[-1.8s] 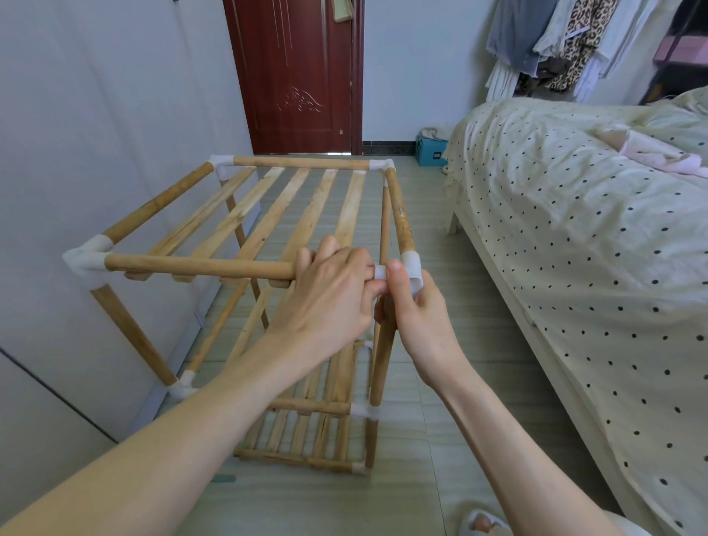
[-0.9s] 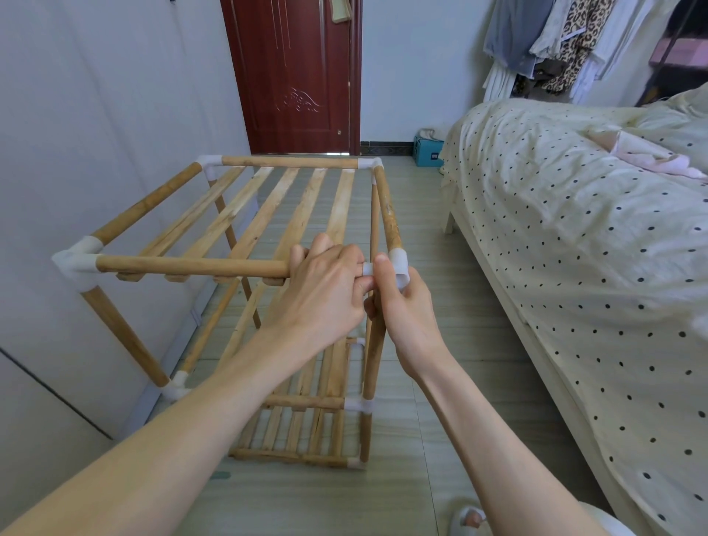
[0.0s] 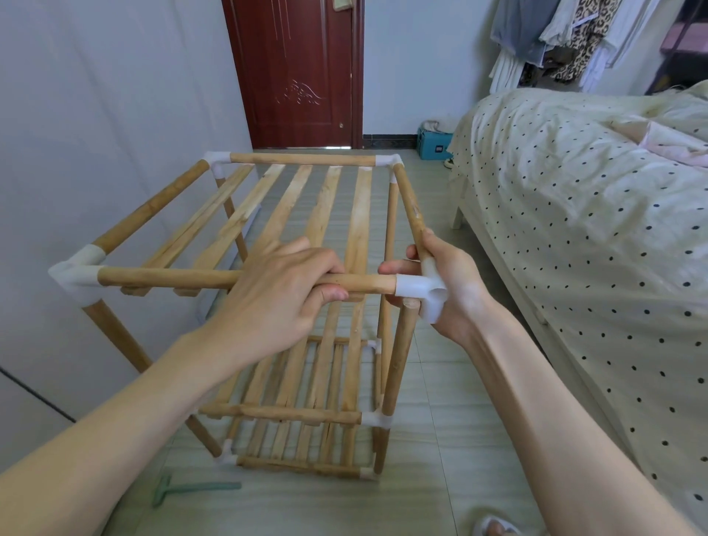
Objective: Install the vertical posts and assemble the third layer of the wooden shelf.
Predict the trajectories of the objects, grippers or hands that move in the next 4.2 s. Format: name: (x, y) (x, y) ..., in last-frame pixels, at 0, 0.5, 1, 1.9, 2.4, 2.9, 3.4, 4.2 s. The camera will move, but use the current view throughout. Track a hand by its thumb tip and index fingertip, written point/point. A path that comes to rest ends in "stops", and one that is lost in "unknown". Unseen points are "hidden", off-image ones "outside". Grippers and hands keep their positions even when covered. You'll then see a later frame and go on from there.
wooden slatted shelf with white connectors: (282, 309) (281, 314) (289, 327) (301, 332) (282, 340) (288, 323) (299, 317) (295, 337)
left hand: (346, 280)/(339, 284) (353, 285)/(360, 284) (463, 287)/(421, 269) (422, 276)/(375, 287) (390, 261)/(378, 295) (369, 229)/(366, 236) (394, 238)/(400, 223) (247, 230)/(268, 227)
right hand: (420, 232)/(409, 258) (447, 233)/(391, 265) (430, 283)/(381, 308) (399, 296)/(381, 336) (416, 255)/(373, 294) (418, 244)/(405, 259) (438, 243)/(413, 259) (379, 283)/(371, 257)

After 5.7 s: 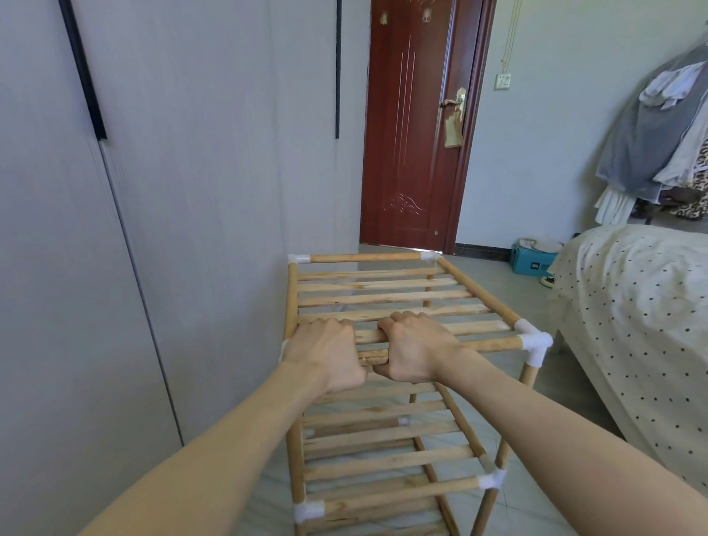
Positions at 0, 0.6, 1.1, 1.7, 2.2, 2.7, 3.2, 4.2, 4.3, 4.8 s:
wooden slatted shelf with white connectors: (393, 392) (388, 393) (387, 388) (393, 385) (410, 398) (424, 405) (452, 405) (445, 408) stops
left hand: (357, 356)/(346, 337) (340, 348)/(338, 318) (342, 337)/(338, 324) (354, 344)/(346, 320) (387, 307)/(414, 286) (428, 374)/(447, 332) (443, 373)/(459, 341) (431, 329)/(404, 337) (427, 324)/(402, 340) (413, 313)/(394, 331)
right hand: (368, 356)/(382, 332) (363, 360)/(372, 320) (433, 353)/(459, 337) (452, 340)/(465, 320) (445, 349)/(431, 345) (526, 381)/(499, 362) (530, 354)/(543, 389) (536, 349)/(547, 373) (537, 346)/(544, 370) (545, 333)/(550, 360)

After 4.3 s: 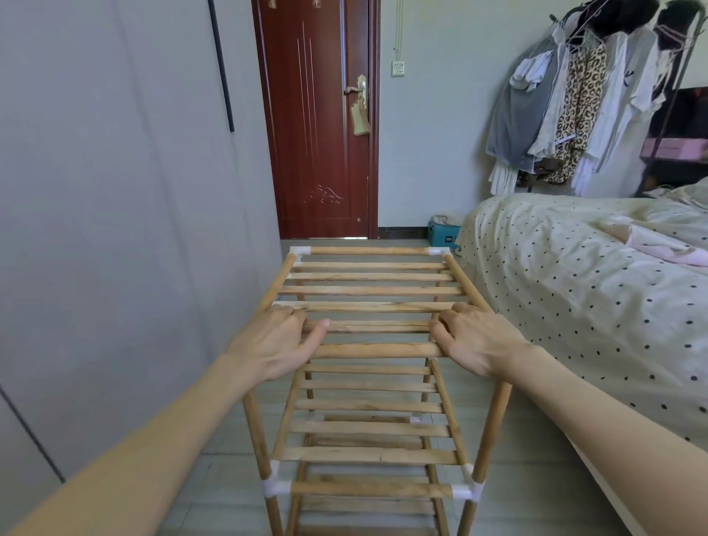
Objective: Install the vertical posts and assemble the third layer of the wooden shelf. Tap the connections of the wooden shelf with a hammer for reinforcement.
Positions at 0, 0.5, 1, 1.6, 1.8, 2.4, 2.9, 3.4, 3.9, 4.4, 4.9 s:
small teal hammer: hidden hidden hidden outside outside (230, 524) (312, 413) (539, 309) (661, 220) (529, 348) (683, 232)
left hand: (327, 316)/(310, 335) (315, 306)/(303, 327) (293, 436)/(318, 387) outside outside (230, 526)/(233, 521) (316, 453)/(331, 445) (355, 368)/(363, 305) (357, 379)/(363, 308) (363, 381)/(365, 310) (363, 382)/(366, 310)
right hand: (431, 317)/(442, 337) (437, 304)/(446, 327) (405, 421)/(398, 372) (305, 477)/(315, 442) (307, 473)/(319, 451) (307, 484)/(312, 452) (306, 393)/(299, 421) (543, 336)/(533, 351) (643, 277)/(639, 300) (563, 363)/(567, 378) (649, 285)/(633, 309)

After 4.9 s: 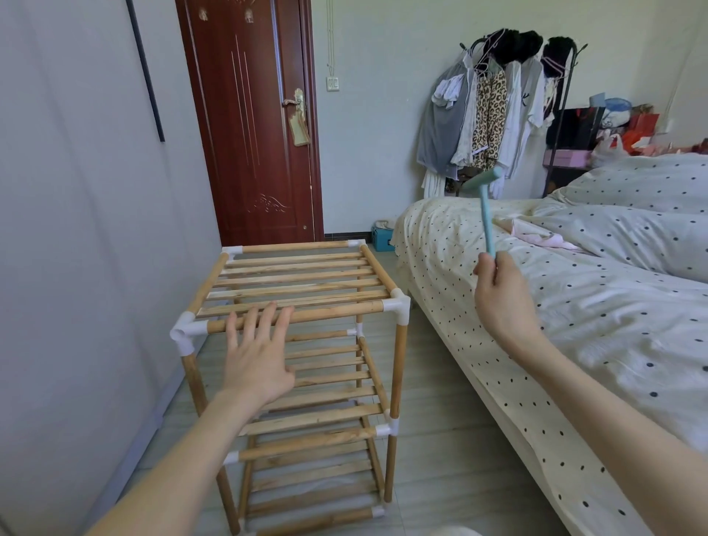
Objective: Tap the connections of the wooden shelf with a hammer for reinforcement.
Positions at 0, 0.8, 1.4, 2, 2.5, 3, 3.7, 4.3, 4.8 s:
wooden slatted shelf with white connectors: (306, 384) (306, 384) (306, 384) (306, 384) (308, 378) (270, 390) (276, 393) stops
small teal hammer: (487, 213) (417, 309) (477, 236) (423, 275) (327, 287) (377, 262) (431, 236) (403, 297) (480, 221)
left hand: (289, 359)/(288, 296) (290, 362)/(289, 299) (292, 361)/(290, 298) (276, 352)/(288, 294) (216, 354)/(235, 318) (284, 335)/(294, 307) (318, 349)/(320, 291) stops
right hand: (484, 254)/(478, 274) (443, 320)/(451, 340) (463, 282)/(459, 305) (430, 306)/(436, 335) (349, 306)/(354, 297) (396, 284)/(392, 307) (449, 264)/(456, 290) (424, 317)/(432, 338) (451, 272)/(453, 292)

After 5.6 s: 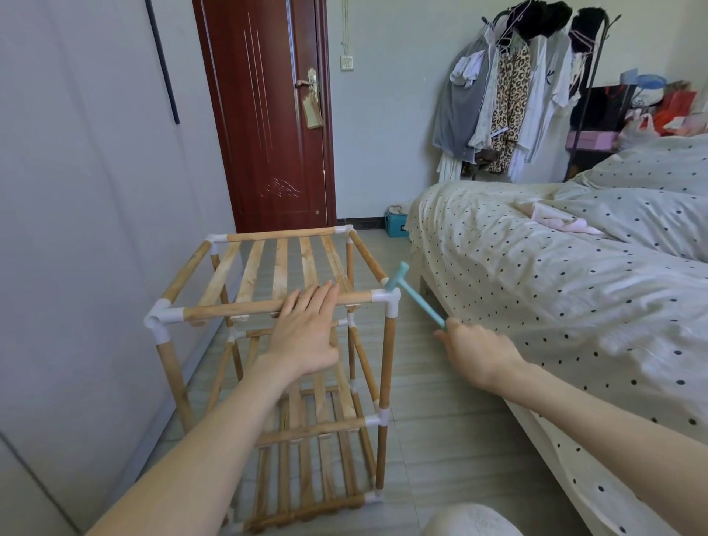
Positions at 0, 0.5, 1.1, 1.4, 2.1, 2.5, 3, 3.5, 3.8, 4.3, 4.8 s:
wooden slatted shelf with white connectors: (293, 370) (291, 371) (294, 367) (308, 371) (329, 371) (329, 371) (329, 371) (329, 371) (326, 367) (331, 361) (355, 355)
small teal hammer: (417, 298) (291, 282) (375, 255) (412, 269) (502, 222) (465, 277) (461, 286) (454, 271) (330, 304) (410, 253) (468, 257)
left hand: (335, 335)/(338, 273) (188, 329)/(182, 280) (309, 348)/(326, 292) (295, 342)/(316, 287) (352, 348)/(369, 282) (355, 350)/(369, 283) (356, 350)/(371, 283) (331, 332)/(350, 283) (235, 310)/(235, 292) (352, 340)/(368, 300) (351, 326)/(374, 276)
right hand: (441, 315)/(454, 328) (316, 310)/(318, 297) (386, 278)/(388, 294) (430, 288)/(434, 314) (500, 270)/(498, 298) (497, 288)/(504, 318) (494, 301)/(496, 319) (460, 300)/(463, 331) (361, 323)/(356, 313) (422, 275)/(417, 293) (497, 266)/(500, 291)

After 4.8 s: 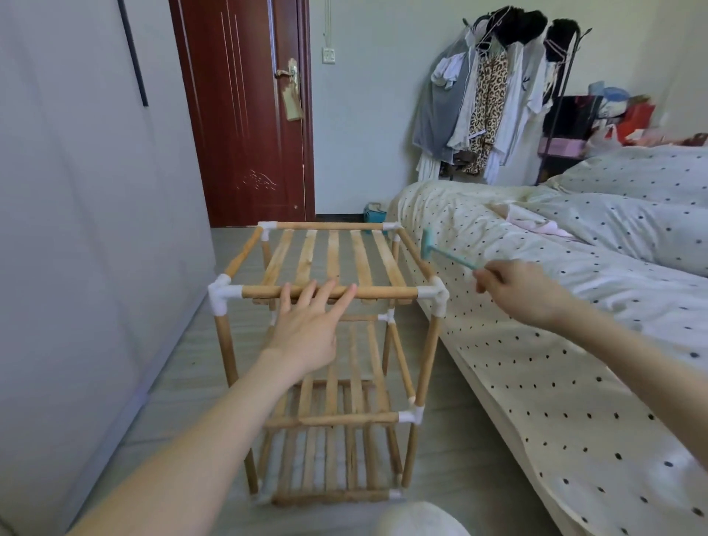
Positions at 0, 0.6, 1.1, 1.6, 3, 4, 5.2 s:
wooden slatted shelf with white connectors: (332, 354) (337, 356) (337, 356) (337, 356) (271, 363) (293, 363) (299, 360)
small teal hammer: (448, 255) (462, 301) (578, 196) (452, 314) (373, 231) (407, 270) (419, 354)
left hand: (329, 324)/(353, 273) (333, 328)/(357, 274) (336, 332)/(358, 275) (332, 326)/(359, 276) (258, 310)/(259, 283) (267, 372)/(278, 358) (269, 365)/(275, 357)
right hand: (475, 265)/(478, 290) (478, 321)/(490, 343) (561, 246)/(547, 277) (472, 340)/(485, 365) (362, 256)/(347, 268) (397, 293)/(388, 306) (429, 383)/(433, 396)

